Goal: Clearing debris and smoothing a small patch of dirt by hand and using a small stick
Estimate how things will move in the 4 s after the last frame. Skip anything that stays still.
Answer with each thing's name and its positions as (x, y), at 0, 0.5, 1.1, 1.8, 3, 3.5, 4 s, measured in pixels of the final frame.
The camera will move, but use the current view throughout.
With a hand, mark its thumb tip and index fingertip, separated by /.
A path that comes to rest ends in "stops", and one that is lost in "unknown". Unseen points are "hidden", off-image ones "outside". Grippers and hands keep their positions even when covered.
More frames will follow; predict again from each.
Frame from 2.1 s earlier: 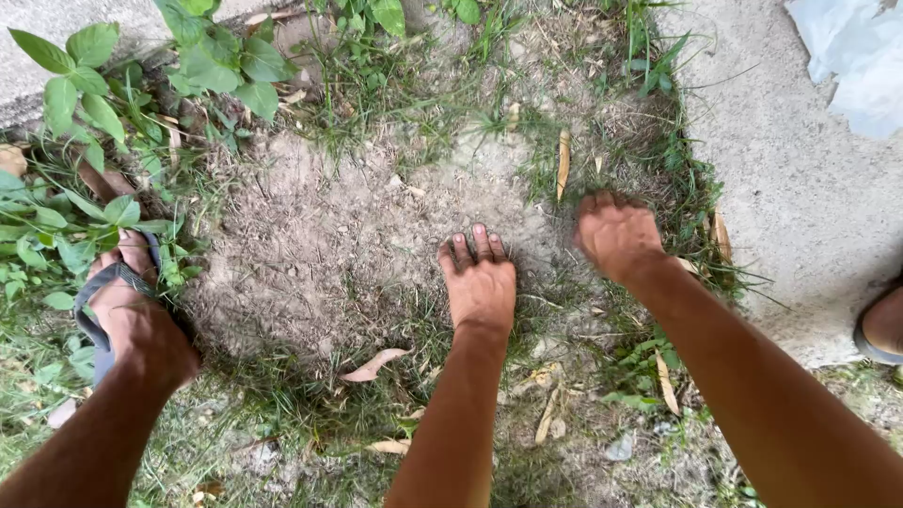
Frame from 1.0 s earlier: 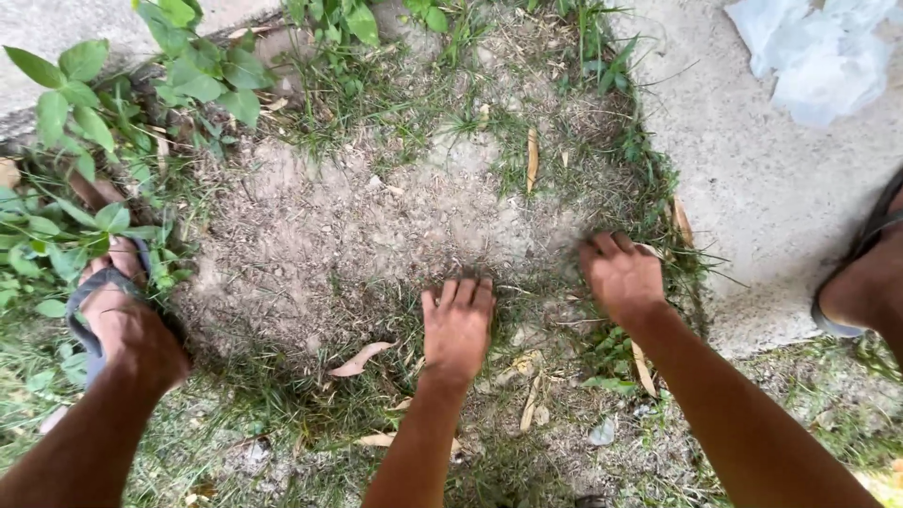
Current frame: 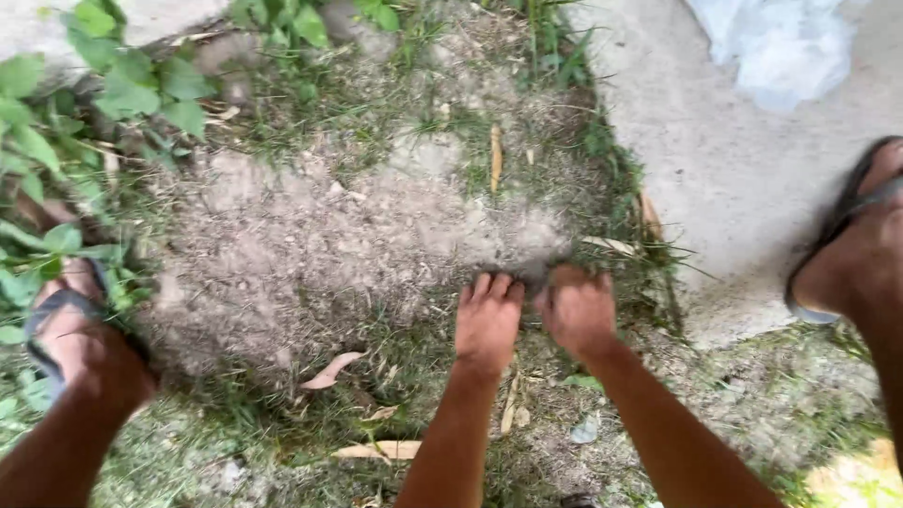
left hand: (507, 308)/(514, 290) (509, 294)/(500, 268) (519, 280)/(516, 274) (519, 274)/(508, 265) (454, 287)/(413, 239) (454, 295)/(408, 232) (453, 295)/(406, 230)
right hand: (540, 290)/(551, 290) (503, 378)/(502, 365) (529, 357)/(529, 340) (534, 310)/(546, 270) (560, 304)/(551, 292) (563, 320)/(553, 299) (524, 338)/(501, 323)

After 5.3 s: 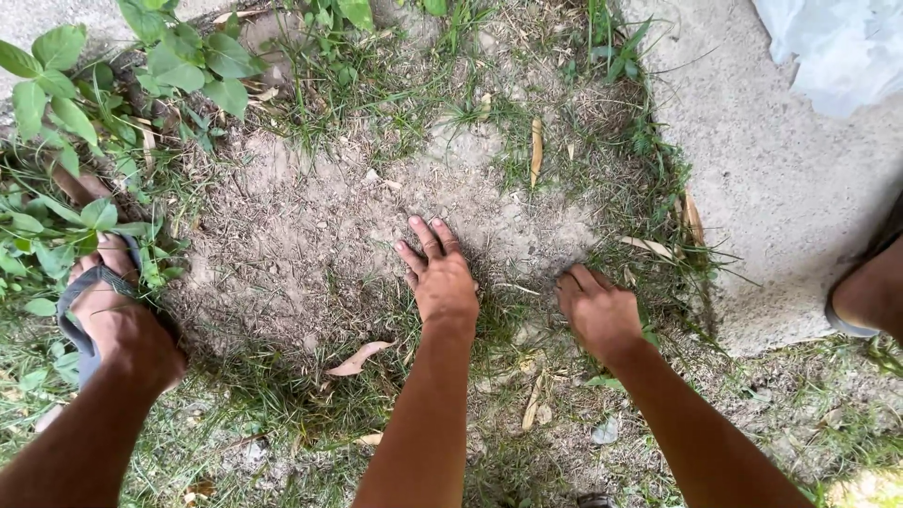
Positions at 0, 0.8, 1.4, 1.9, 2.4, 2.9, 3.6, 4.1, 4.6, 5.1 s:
left hand: (448, 286)/(433, 218) (461, 288)/(436, 218) (453, 284)/(425, 241) (376, 301)/(346, 317) (396, 321)/(386, 326) (436, 295)/(451, 261) (476, 291)/(475, 268) (481, 286)/(475, 266) (472, 285)/(472, 276) (460, 334)/(445, 323)
right hand: (562, 287)/(568, 282) (568, 278)/(567, 276) (540, 296)/(544, 271) (559, 290)/(554, 281) (574, 311)/(551, 282) (476, 337)/(457, 327) (535, 284)/(528, 278) (539, 274)/(547, 276) (509, 313)/(517, 309) (511, 272)/(506, 246)

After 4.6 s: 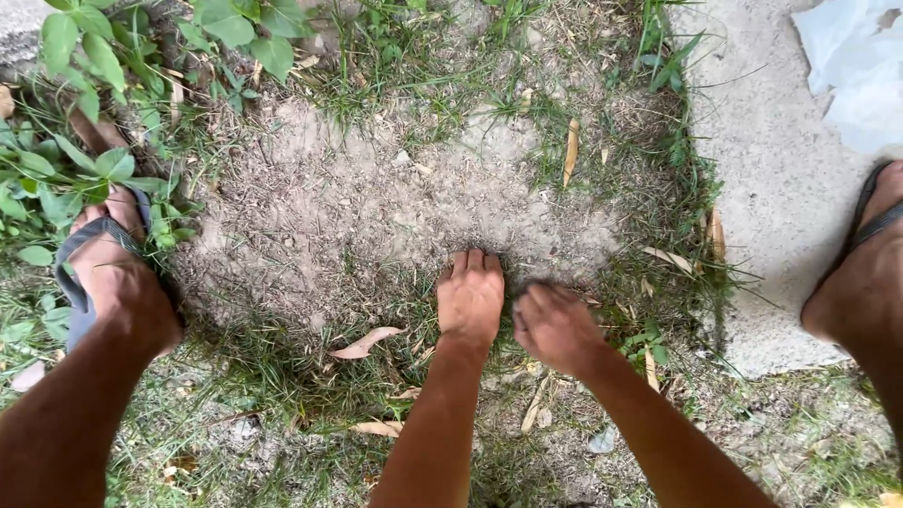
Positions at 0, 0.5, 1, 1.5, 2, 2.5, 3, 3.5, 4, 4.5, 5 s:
left hand: (485, 280)/(485, 271) (467, 327)/(453, 315) (467, 346)/(462, 343) (470, 303)/(463, 290) (471, 310)/(455, 315) (464, 316)/(443, 306) (463, 331)/(432, 280) (449, 326)/(435, 281) (459, 319)/(434, 282) stops
right hand: (518, 311)/(526, 309) (529, 270)/(526, 244) (514, 315)/(503, 311) (468, 403)/(473, 371) (519, 303)/(531, 296) (519, 308)/(534, 314) (509, 313)/(528, 306) (509, 314)/(531, 309) (496, 367)/(496, 369) (570, 249)/(570, 250) (569, 214)/(578, 199)

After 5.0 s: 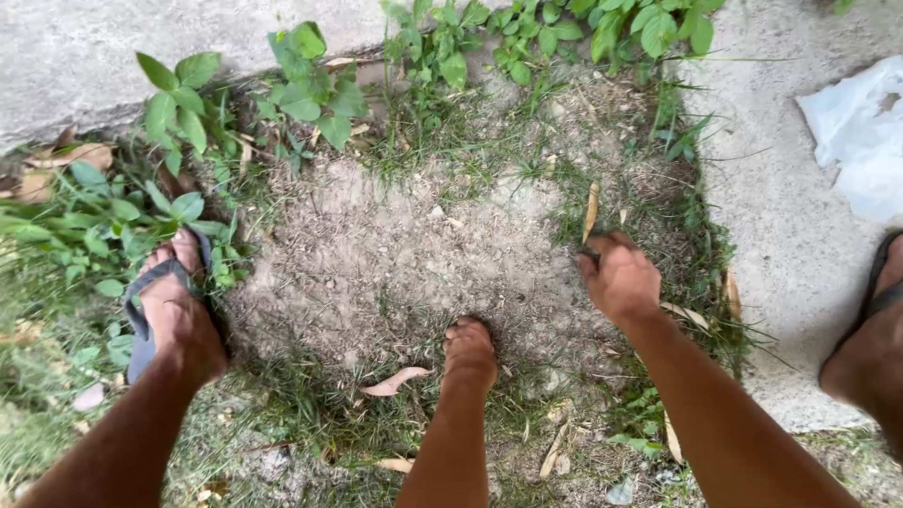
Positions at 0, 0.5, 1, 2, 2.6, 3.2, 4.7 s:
right hand: (581, 258)/(590, 245) (580, 251)/(591, 258) (577, 254)/(590, 253) (553, 307)/(555, 306) (582, 249)/(595, 240) (588, 247)/(599, 241) (540, 303)/(539, 289)

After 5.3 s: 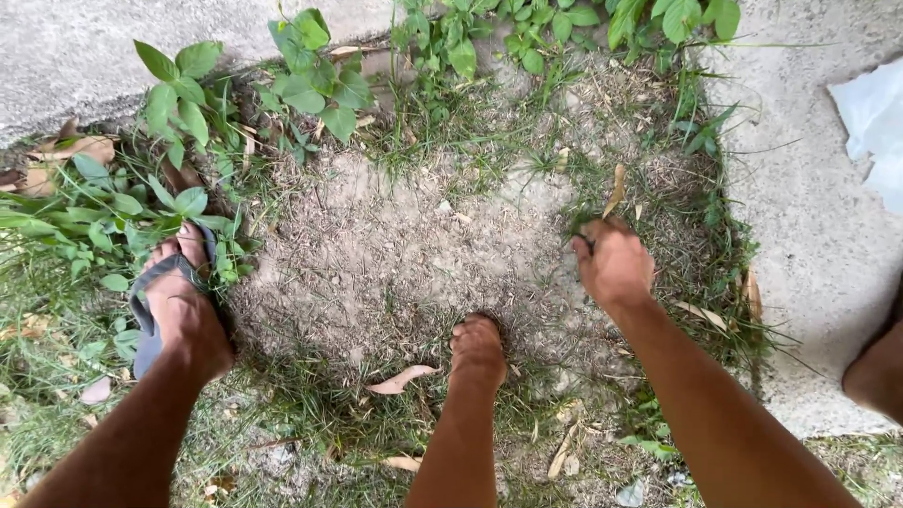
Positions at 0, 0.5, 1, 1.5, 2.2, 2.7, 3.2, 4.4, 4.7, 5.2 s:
long yellow dry leaf: (615, 190) (615, 190) (615, 190) (582, 249) (585, 251) (585, 251) (573, 261) (555, 268) stops
right hand: (575, 243)/(584, 232) (576, 241)/(581, 248) (578, 245)/(587, 249) (555, 292)/(550, 279) (598, 238)/(610, 219) (614, 233)/(623, 228) (585, 259)/(596, 259) (592, 226)/(604, 226) (612, 242)/(610, 232) (605, 276)/(605, 246)

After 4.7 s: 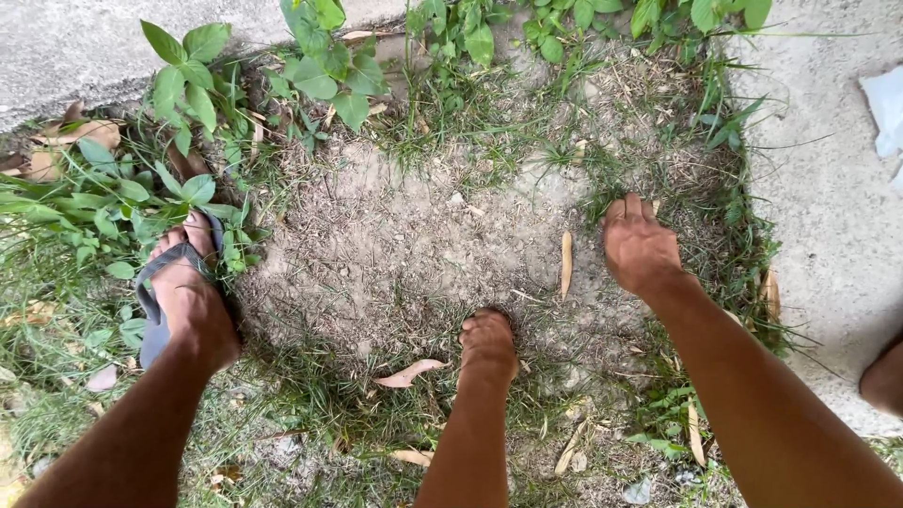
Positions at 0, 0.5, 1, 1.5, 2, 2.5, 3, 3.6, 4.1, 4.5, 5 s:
left hand: (486, 356)/(478, 332) (486, 353)/(476, 323) (487, 353)/(476, 326) (487, 357)/(475, 329) (487, 354)/(478, 322) (489, 354)/(479, 314) (489, 351)/(478, 317) (515, 337)/(489, 330) (570, 231)/(575, 216) (569, 219)/(577, 215) (576, 213)/(571, 205)
right hand: (626, 238)/(624, 228) (618, 273)/(618, 242) (576, 263)/(577, 268) (597, 228)/(604, 220) (611, 224)/(619, 221) (623, 237)/(617, 224) (558, 290)/(570, 252) (558, 309)/(599, 222) stops

